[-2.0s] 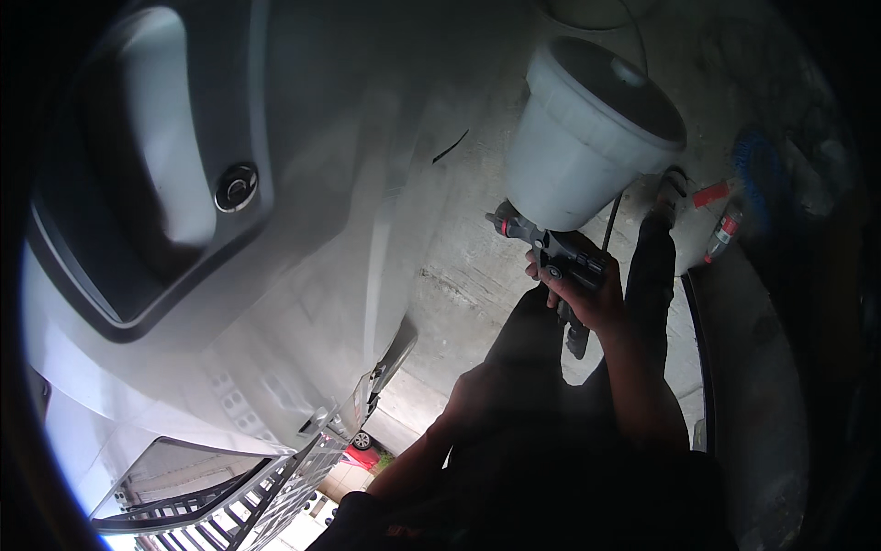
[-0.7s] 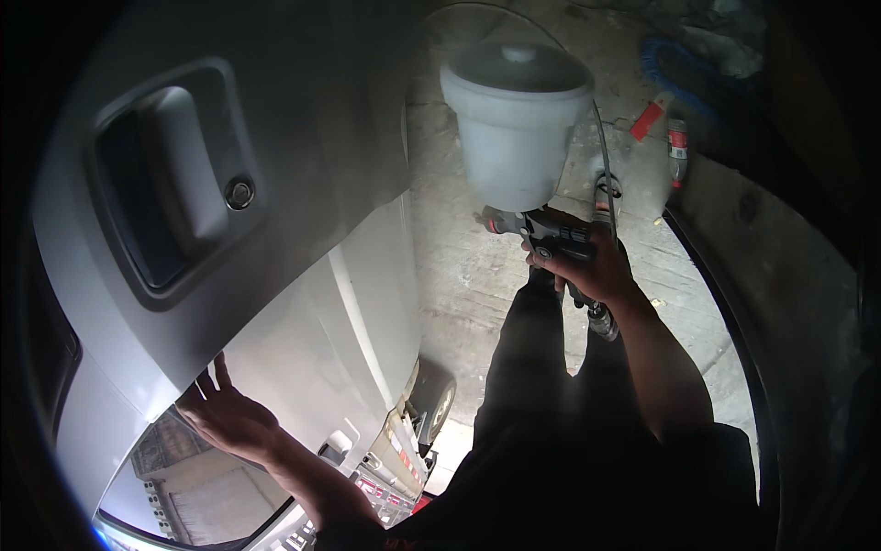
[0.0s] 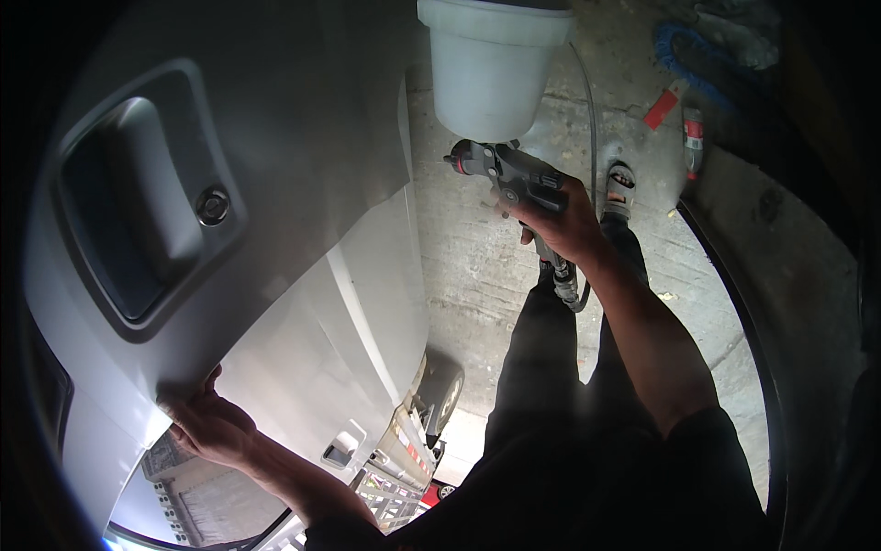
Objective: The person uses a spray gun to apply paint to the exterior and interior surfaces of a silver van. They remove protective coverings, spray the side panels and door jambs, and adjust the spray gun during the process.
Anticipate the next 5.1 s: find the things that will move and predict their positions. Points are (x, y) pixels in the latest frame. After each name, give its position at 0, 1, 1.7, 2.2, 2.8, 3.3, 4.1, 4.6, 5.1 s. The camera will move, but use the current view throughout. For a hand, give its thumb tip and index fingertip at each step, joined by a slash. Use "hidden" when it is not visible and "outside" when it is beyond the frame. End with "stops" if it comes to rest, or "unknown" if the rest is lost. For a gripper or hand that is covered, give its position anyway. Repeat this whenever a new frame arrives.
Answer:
spray gun with white paint cup: (498, 146) (493, 196) (503, 119) (493, 66) (488, 237) (509, 222) (671, 235) (756, 382) (763, 346)
silver van door: (227, 186) (230, 185) (225, 179) (215, 187) (202, 198) (205, 198) (211, 26) hidden hidden
right hand: (506, 207)/(499, 184) (518, 241)/(505, 188) (520, 178)/(508, 124) (504, 136)/(499, 85) (506, 292)/(495, 255) (514, 293)/(503, 242) (625, 291)/(648, 248) (701, 400)/(726, 381) (709, 372)/(712, 368)

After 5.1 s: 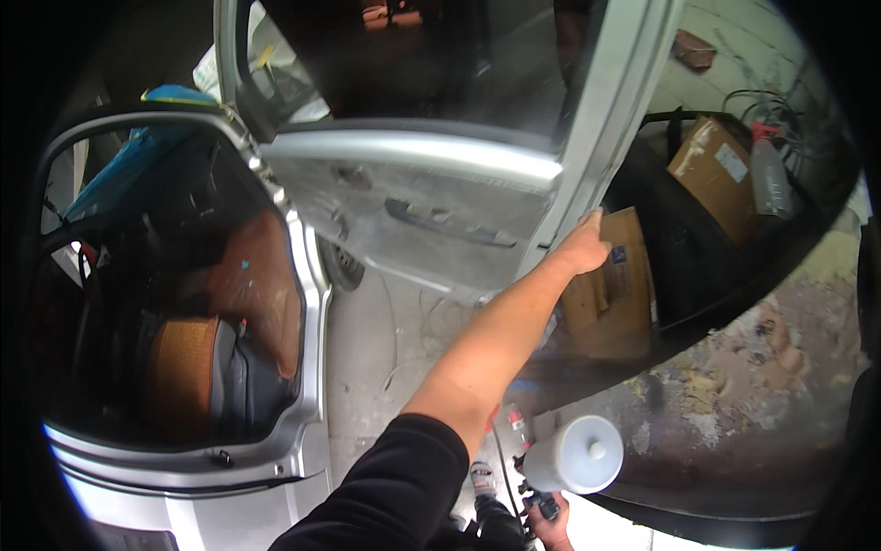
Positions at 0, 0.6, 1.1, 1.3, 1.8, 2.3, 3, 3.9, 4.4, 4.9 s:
spray gun with white paint cup: (548, 477) (531, 442) (448, 377) (438, 354) (353, 299) (432, 340) (365, 300) (340, 319) (365, 343) (352, 352)
silver van door: (427, 179) (440, 209) (393, 284) stops
left hand: (606, 244)/(595, 210) (543, 277)/(535, 246) (380, 520)/(379, 515) outside outside outside outside (352, 445)/(352, 442) (360, 365)/(359, 353) (359, 371)/(365, 358)
right hand: (524, 505)/(528, 503) (518, 474)/(523, 458) (455, 406)/(459, 383) (443, 383)/(446, 355) (370, 327)/(366, 302) (436, 368)/(435, 339) (380, 332)/(376, 304) (351, 346)/(350, 321) (365, 375)/(367, 358) (363, 386)/(365, 363)

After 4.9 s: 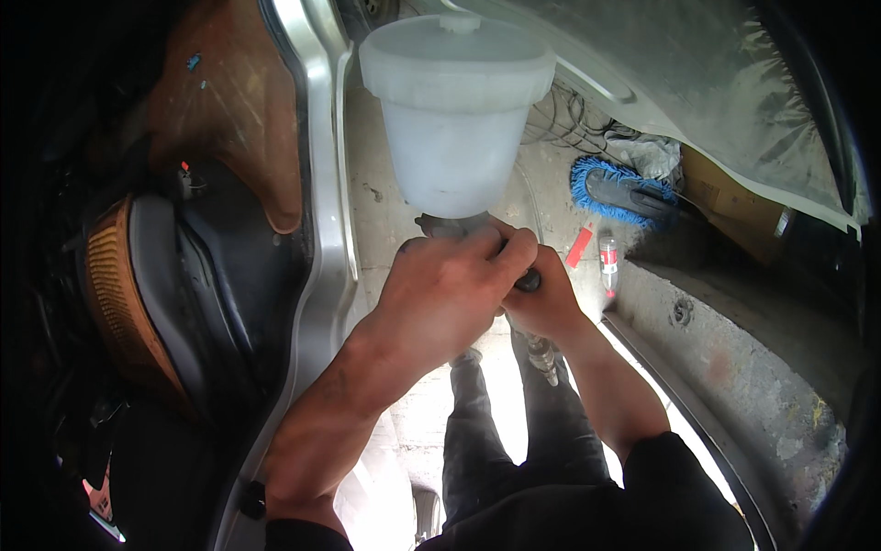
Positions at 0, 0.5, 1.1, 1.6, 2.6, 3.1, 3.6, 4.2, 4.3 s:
spray gun with white paint cup: (457, 204) (467, 204) (496, 172) (514, 172) (616, 141) (480, 78) (429, 65) (433, 133) (420, 128)
left hand: (497, 274)/(524, 249) (519, 278)/(533, 254) (507, 340)/(511, 328) (529, 348)/(536, 339) (454, 420)/(453, 413) (459, 451)/(461, 446) (465, 474)/(461, 461) (464, 466)/(464, 461) (465, 466)/(465, 461)
right hand: (483, 284)/(481, 221) (489, 286)/(487, 225) (500, 259)/(495, 210) (510, 257)/(501, 232) (588, 185)/(618, 153) (506, 143)/(511, 91) (464, 119)/(459, 72) (450, 181)/(453, 150) (428, 180)/(430, 151)

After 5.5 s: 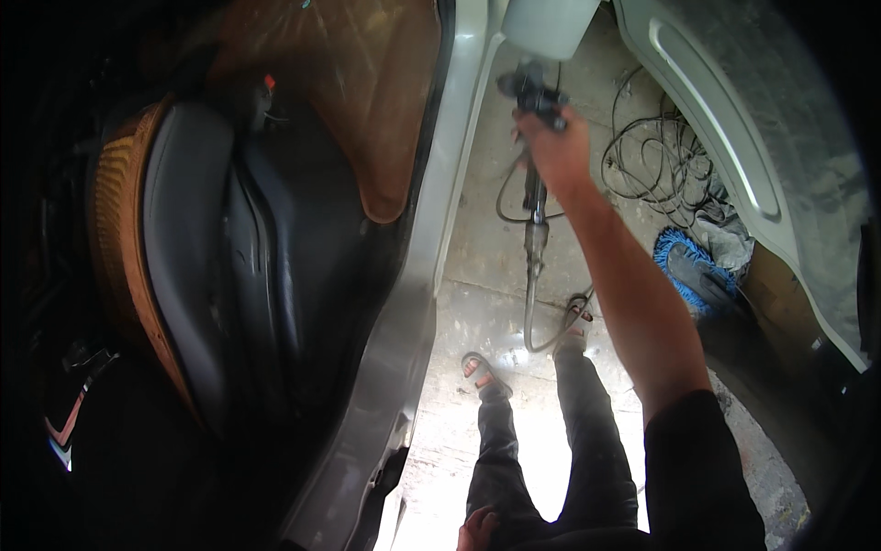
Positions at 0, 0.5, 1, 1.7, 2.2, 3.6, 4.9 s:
spray gun with white paint cup: (534, 62) (535, 114) (545, 130) (560, 87) (528, 246) (757, 274) (468, 410)
left hand: (492, 517)/(492, 511) (485, 518)/(489, 511) (490, 516)/(486, 509) (507, 514)/(500, 507) (507, 514)/(503, 507) (485, 500)/(487, 502) (501, 400)/(504, 386)
right hand: (519, 114)/(518, 113) (527, 172)/(523, 165) (532, 181)/(530, 176) (547, 134)/(544, 132) (532, 308)/(526, 293) (734, 311)/(761, 289) (575, 520)/(570, 518)

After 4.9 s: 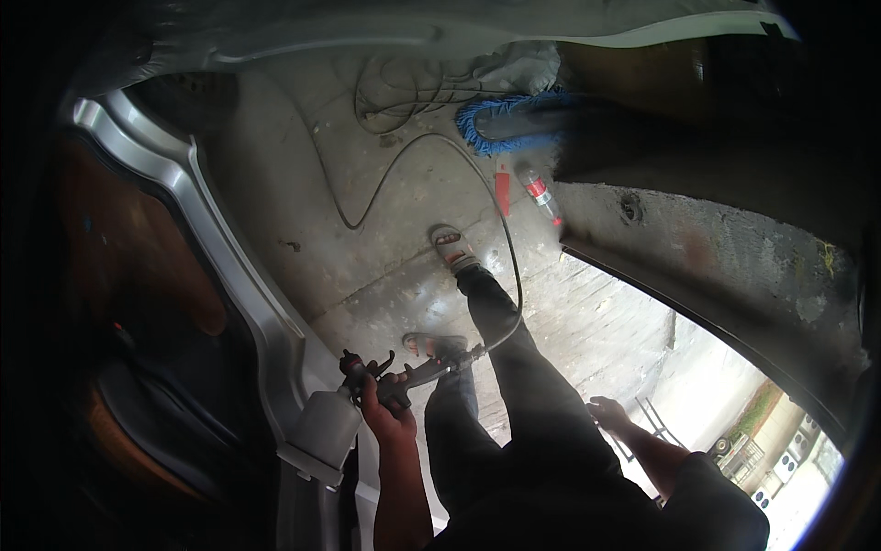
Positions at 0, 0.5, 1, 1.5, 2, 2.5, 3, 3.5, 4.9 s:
spray gun with white paint cup: (351, 399) (355, 397) (351, 334) (335, 348) (308, 364) (306, 291) (287, 282) (302, 225) (299, 226)
red plastic scraper: (502, 193) (502, 193) (502, 193) (502, 193) (502, 193) (502, 193) (502, 193) (502, 193) (507, 163)
left hand: (365, 377)/(370, 363) (375, 368)/(371, 359) (371, 311)/(367, 307) (346, 322)/(343, 311) (319, 333)/(328, 327) (318, 272)/(327, 267) (290, 268)/(295, 261) (307, 215)/(311, 208) (304, 214)/(302, 205)
right hand: (587, 407)/(589, 404) (523, 312)/(523, 303) (416, 319)/(373, 303) (378, 339)/(327, 315) (507, 266)/(503, 242) (494, 174)/(493, 166) (420, 105)/(418, 86) (504, 187)/(501, 191) (500, 182)/(511, 173)

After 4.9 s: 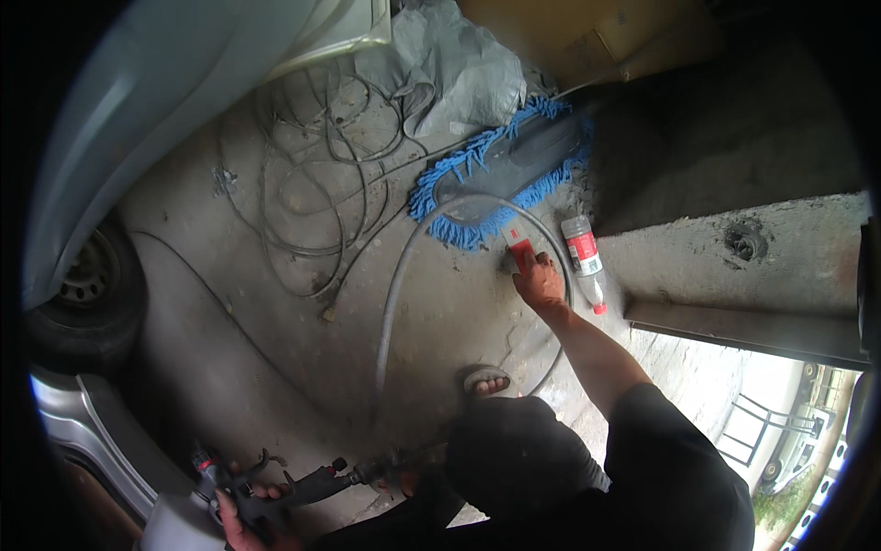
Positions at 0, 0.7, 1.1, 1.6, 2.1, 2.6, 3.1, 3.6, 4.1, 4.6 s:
spray gun with white paint cup: (220, 510) (219, 509) (227, 476) (97, 396) hidden hidden hidden (42, 334) hidden hidden
red plastic scraper: (520, 248) (455, 276) stops
left hand: (215, 495)/(217, 464) (221, 488)/(239, 464) (234, 460)/(251, 439) (100, 391)/(117, 372) unknown
right hand: (517, 274)/(527, 254) (465, 161)/(469, 148) (339, 300)/(320, 284) (202, 416)/(141, 355) (132, 344)/(85, 286) (123, 344)/(80, 288) (125, 345)/(81, 287) (126, 338)/(87, 288) (122, 335)/(80, 286) (131, 339)/(84, 287)

